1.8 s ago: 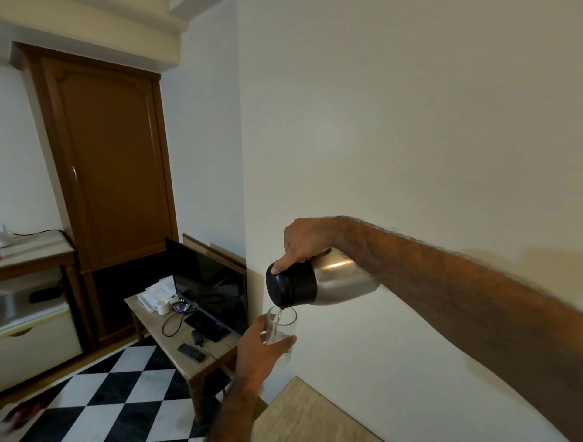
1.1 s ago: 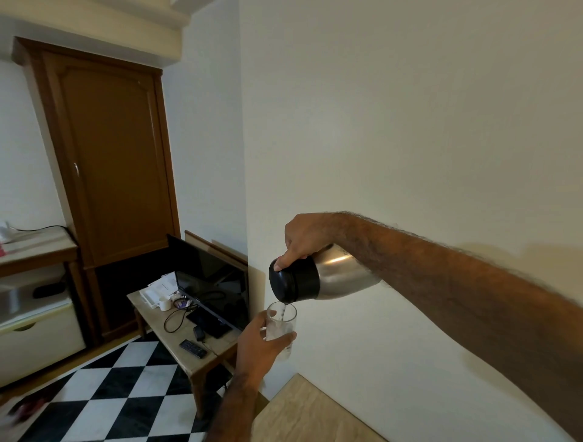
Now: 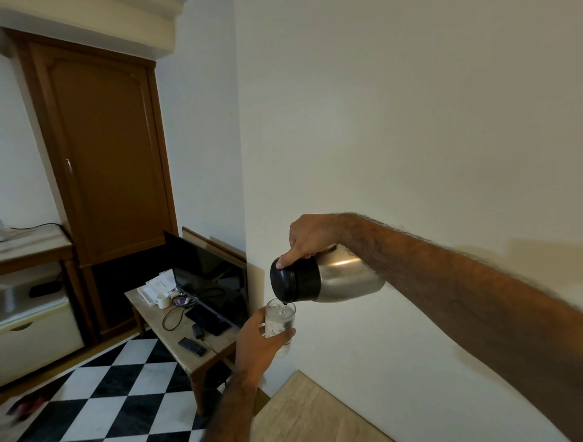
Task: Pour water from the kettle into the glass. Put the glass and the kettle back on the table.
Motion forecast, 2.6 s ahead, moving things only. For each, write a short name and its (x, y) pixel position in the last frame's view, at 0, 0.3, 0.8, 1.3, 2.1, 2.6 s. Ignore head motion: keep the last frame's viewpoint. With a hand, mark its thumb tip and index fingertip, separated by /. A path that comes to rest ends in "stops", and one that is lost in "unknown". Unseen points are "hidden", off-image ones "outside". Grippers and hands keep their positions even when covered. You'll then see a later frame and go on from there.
steel kettle with black lid: (328, 275) (333, 284) (347, 323) (353, 356) (350, 425) outside
small clear drinking glass: (280, 322) (279, 319) (278, 323) (283, 358) outside outside
left hand: (294, 330)/(275, 310) (293, 329)/(277, 311) (295, 334)/(276, 317) (298, 367)/(282, 351) outside/(282, 436) outside
right hand: (276, 265)/(309, 255) (288, 259)/(322, 257) (350, 268)/(365, 294) (376, 340)/(369, 361) (370, 436)/(359, 440) outside

